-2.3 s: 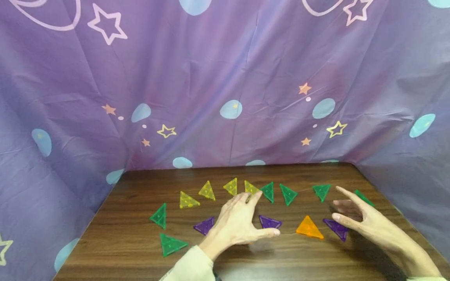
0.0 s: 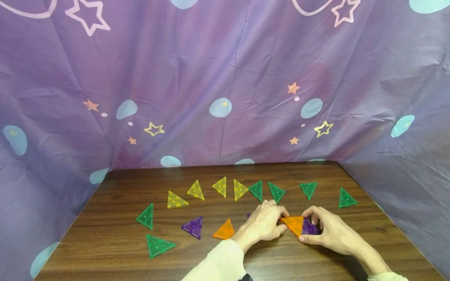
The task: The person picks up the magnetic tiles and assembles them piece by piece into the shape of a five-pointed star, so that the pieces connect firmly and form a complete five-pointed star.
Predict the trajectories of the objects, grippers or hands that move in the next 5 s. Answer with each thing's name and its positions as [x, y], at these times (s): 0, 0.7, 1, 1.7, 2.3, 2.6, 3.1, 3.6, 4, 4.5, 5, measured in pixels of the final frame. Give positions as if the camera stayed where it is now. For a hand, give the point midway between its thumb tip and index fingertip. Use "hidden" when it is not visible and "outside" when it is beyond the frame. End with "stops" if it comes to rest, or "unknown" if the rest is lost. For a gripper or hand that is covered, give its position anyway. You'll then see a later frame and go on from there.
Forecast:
purple triangular magnetic tile: [309, 228] [307, 227] [305, 227] [304, 228] [298, 228] [297, 228] [295, 229] stops
orange triangular magnetic tile: [294, 225] [292, 222] [291, 220] [290, 221] [284, 221] [283, 221] stops
purple triangular magnetic tile: [249, 215] [249, 215] [258, 225] [259, 230] [268, 232] [269, 233] [272, 233] [271, 232] [270, 233] [269, 234] [266, 232]
left hand: [292, 219] [274, 213] [258, 219] [259, 223] [267, 224] [268, 224] [271, 224] [268, 221] [255, 219] [234, 222] [229, 230]
right hand: [305, 224] [302, 222] [302, 221] [302, 221] [298, 221] [297, 222] [296, 223] [296, 222] [296, 222] [297, 223] [304, 220]

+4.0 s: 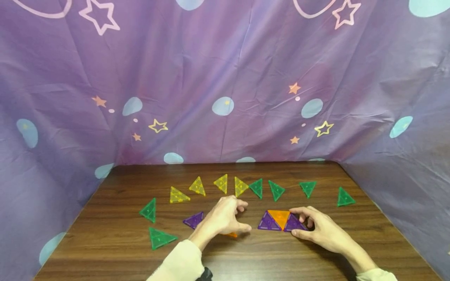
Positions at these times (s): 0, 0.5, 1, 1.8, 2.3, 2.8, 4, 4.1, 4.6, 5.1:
purple triangular magnetic tile: [293, 223] [293, 224] [292, 224] [293, 224] [290, 224] [281, 221] stops
orange triangular magnetic tile: [280, 218] [280, 217] [280, 218] [280, 217] [278, 217] [269, 214] stops
purple triangular magnetic tile: [268, 222] [267, 222] [268, 222] [268, 222] [265, 221] [257, 219] [255, 215] [255, 215] [256, 212] [259, 219]
orange triangular magnetic tile: [233, 235] [233, 235] [222, 227] [230, 237] [229, 241] [245, 248] [290, 243] [291, 239] [290, 238] [288, 238]
left hand: [255, 215] [234, 218] [230, 226] [231, 229] [236, 237] [251, 241] [287, 239] [288, 238] [286, 236] [266, 223]

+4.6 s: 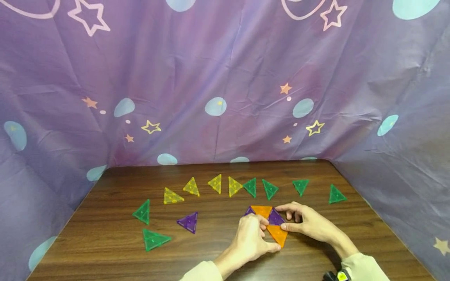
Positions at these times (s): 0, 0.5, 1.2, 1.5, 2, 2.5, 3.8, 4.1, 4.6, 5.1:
purple triangular magnetic tile: [276, 219] [275, 219] [274, 218] [273, 217] [273, 217] [273, 217] [258, 214] [255, 214] [254, 215] [254, 219]
orange triangular magnetic tile: [262, 212] [262, 213] [260, 211] [259, 211] [258, 211] [258, 211] [244, 210] [242, 209] [241, 210] [240, 214]
purple triangular magnetic tile: [250, 212] [252, 219] [249, 217] [249, 217] [249, 217] [249, 217] [234, 214] [232, 214] [231, 215] [230, 219]
orange triangular magnetic tile: [278, 234] [278, 234] [277, 233] [277, 233] [276, 233] [277, 233] [261, 228] [258, 229] [256, 230] [256, 235]
purple triangular magnetic tile: [189, 222] [189, 222] [189, 222] [188, 219] [190, 220] [194, 221] [227, 232] [230, 232] [232, 230] [233, 233]
left hand: [279, 234] [259, 222] [208, 213] [204, 217] [204, 223] [201, 222] [231, 229] [234, 227] [234, 227] [233, 221]
right hand: [284, 215] [282, 216] [283, 215] [283, 215] [282, 215] [283, 215] [268, 213] [266, 213] [264, 214] [263, 218]

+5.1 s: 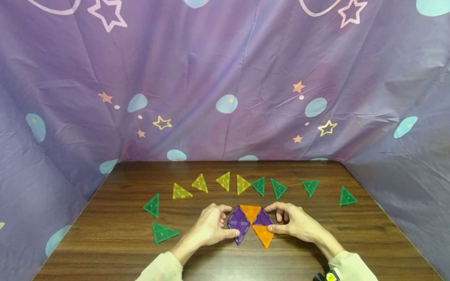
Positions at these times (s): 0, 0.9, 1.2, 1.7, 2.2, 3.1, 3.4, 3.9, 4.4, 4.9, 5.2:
orange triangular magnetic tile: [264, 234] [265, 239] [265, 240] [277, 243] stops
purple triangular magnetic tile: [241, 231] [241, 239] stops
green triangular magnetic tile: [347, 197] [347, 197] [347, 197] [347, 197] [348, 198] [342, 200] [341, 200] [340, 201] [336, 201] [330, 200] [325, 203]
green triangular magnetic tile: [310, 187] [310, 187] [310, 187] [310, 187] [310, 187] [310, 187] [310, 187] [312, 189] [308, 192] [309, 193] [312, 200]
left hand: [241, 219] [242, 223] [242, 223] [248, 202] [284, 180] [311, 190] [315, 192] [315, 196] [309, 193] [311, 195] [314, 201]
right hand: [271, 217] [314, 187] [345, 185] [351, 191] [344, 193] [338, 197] [337, 198] [336, 198] [333, 200] [329, 198] [324, 199]

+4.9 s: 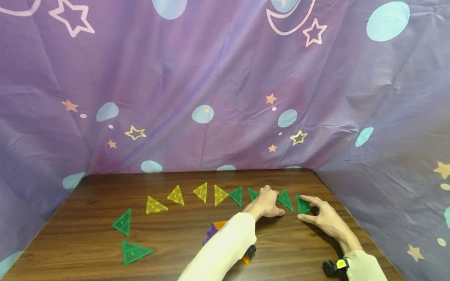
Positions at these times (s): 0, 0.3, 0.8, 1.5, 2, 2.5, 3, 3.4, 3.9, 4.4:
left hand: [287, 201] [290, 207] [290, 204] [239, 191] [239, 195] [244, 194] [245, 196] [247, 198] [247, 196] [231, 194]
right hand: [302, 203] [298, 205] [297, 206] [296, 206] [285, 196] [264, 193] [260, 197] [258, 198] stops

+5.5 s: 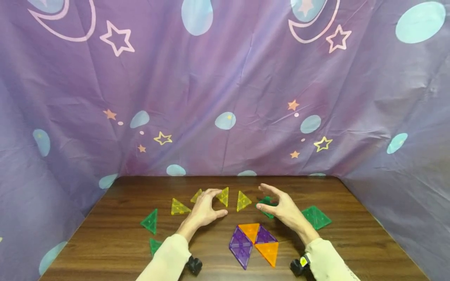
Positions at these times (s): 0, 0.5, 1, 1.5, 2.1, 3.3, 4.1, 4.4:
yellow triangular magnetic tile: [224, 197] [225, 197] [227, 200] [231, 203] [232, 203] [231, 203] [233, 200] [234, 199]
left hand: [231, 198] [233, 201] [234, 201] [239, 203] [237, 200] [187, 203] stops
right hand: [264, 192] [250, 195] [248, 200] [245, 202] [246, 202] [245, 201] [211, 189] [205, 198]

